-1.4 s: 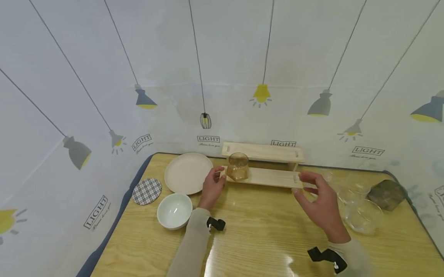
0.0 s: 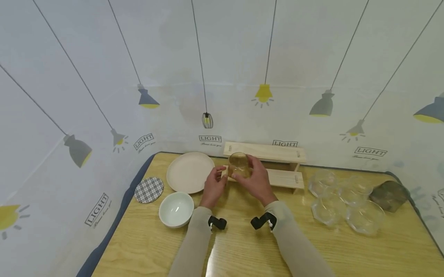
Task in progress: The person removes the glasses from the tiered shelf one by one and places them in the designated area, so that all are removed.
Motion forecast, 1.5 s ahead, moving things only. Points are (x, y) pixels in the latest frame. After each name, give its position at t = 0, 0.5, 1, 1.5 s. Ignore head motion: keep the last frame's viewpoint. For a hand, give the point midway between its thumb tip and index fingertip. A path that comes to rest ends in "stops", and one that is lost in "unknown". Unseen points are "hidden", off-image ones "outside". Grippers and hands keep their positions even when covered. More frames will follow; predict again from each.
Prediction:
amber glass cup: (239, 165) (244, 173) (261, 183) (284, 189)
right hand: (239, 163) (243, 170) (260, 181) (284, 186)

